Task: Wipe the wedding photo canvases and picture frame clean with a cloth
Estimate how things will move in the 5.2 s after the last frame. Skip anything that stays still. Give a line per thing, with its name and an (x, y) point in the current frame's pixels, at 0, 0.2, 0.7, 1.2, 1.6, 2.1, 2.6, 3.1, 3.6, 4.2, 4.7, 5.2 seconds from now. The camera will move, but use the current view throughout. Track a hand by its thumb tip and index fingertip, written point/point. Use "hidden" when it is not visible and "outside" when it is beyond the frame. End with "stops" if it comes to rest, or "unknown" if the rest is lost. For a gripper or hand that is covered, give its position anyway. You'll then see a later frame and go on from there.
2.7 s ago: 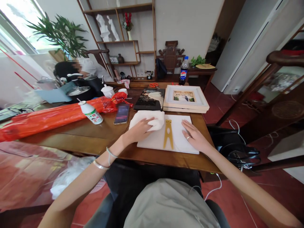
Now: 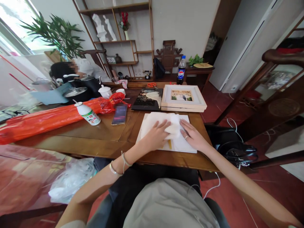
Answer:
white cleaning cloth: (160, 127) (161, 145) (157, 129) (155, 125) (154, 136) (150, 122) (146, 146) (146, 120) (139, 139) (143, 138) (148, 117) (147, 132)
left hand: (166, 140)/(168, 137) (168, 160)/(167, 157) (163, 141)/(163, 139) (159, 137)/(162, 135) (159, 151)/(159, 150) (156, 132)/(157, 130) (148, 162)/(151, 162) (150, 131)/(152, 129) (140, 153)/(144, 153) (147, 152)/(149, 151) (155, 124)/(155, 123) (152, 141)/(153, 141)

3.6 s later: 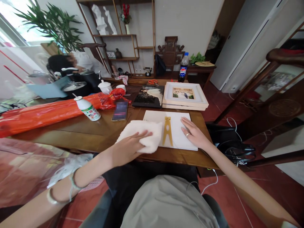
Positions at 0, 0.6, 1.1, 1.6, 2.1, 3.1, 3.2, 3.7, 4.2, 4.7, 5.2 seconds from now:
white cleaning cloth: (140, 136) (144, 135) (150, 114) (149, 129) (161, 115) (172, 142) (170, 135) (169, 136) (167, 128) (164, 119) (164, 136)
left hand: (141, 150)/(145, 150) (148, 149)/(150, 148) (156, 121)/(156, 120) (154, 138)/(154, 138) (172, 112)/(168, 112) (182, 156)/(182, 151) (179, 146)/(178, 142) (178, 148)/(178, 144) (174, 141)/(174, 138) (172, 130)/(172, 129) (173, 152)/(171, 149)
right hand: (182, 129)/(179, 119) (182, 129)/(179, 119) (182, 129)/(179, 120) (181, 129)/(179, 120) (182, 129)/(179, 120) (186, 123)/(180, 119) (185, 125)/(180, 118) (184, 129)/(179, 120) stops

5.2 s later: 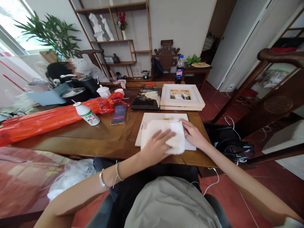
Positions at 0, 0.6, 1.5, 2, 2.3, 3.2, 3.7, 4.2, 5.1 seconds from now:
white cleaning cloth: (162, 137) (162, 142) (157, 141) (148, 119) (146, 136) (144, 143) (145, 116) (144, 139) (167, 114)
left hand: (172, 152)/(170, 149) (169, 156)/(169, 154) (164, 159)/(161, 156) (156, 129)/(155, 127) (152, 152)/(151, 153) (151, 159)/(150, 158) (151, 125)/(149, 123) (149, 154)/(149, 151) (177, 111)/(172, 114)

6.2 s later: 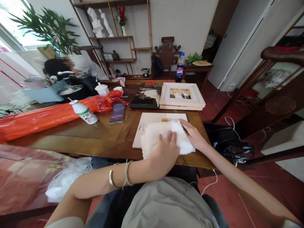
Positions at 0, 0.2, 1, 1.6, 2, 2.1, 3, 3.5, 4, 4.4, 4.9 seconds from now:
white cleaning cloth: (166, 139) (164, 131) (156, 119) (155, 123) (153, 133) (152, 142) (143, 142) (143, 116) (141, 138) (144, 117) (168, 113)
left hand: (173, 149)/(174, 146) (173, 142)/(174, 139) (164, 129)/(164, 127) (162, 134)/(164, 131) (159, 148)/(159, 146) (157, 156)/(158, 155) (144, 155)/(150, 157) (148, 126)/(151, 124) (143, 151)/(149, 150) (154, 116)/(150, 118) (178, 112)/(177, 107)

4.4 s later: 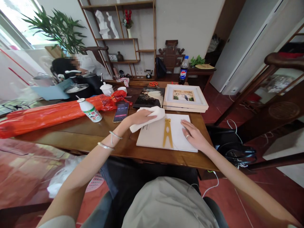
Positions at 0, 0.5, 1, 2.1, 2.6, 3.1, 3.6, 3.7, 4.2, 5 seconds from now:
white cleaning cloth: (148, 117) (171, 114) (173, 115) (146, 122) (147, 135) (149, 119) (157, 138) (157, 128) (158, 137) (168, 141)
left hand: (158, 117)/(154, 118) (182, 113)/(181, 108) (183, 115)/(180, 112) (150, 131)/(151, 131) (152, 149)/(153, 149) (156, 131)/(155, 129) (165, 154)/(164, 151) (166, 144)/(165, 141) (165, 154)/(164, 153) (180, 156)/(178, 153)

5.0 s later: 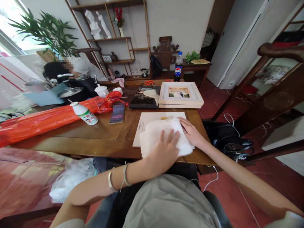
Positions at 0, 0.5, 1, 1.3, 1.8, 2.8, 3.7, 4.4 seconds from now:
white cleaning cloth: (165, 139) (166, 141) (162, 117) (162, 132) (174, 115) (144, 124) (142, 136) (140, 132)
left hand: (177, 152)/(175, 150) (180, 150)/(181, 142) (171, 126)/(172, 122) (170, 142)/(170, 141) (187, 114)/(181, 118) (153, 136)/(153, 137) (152, 148)/(151, 147) (151, 144)/(151, 143)

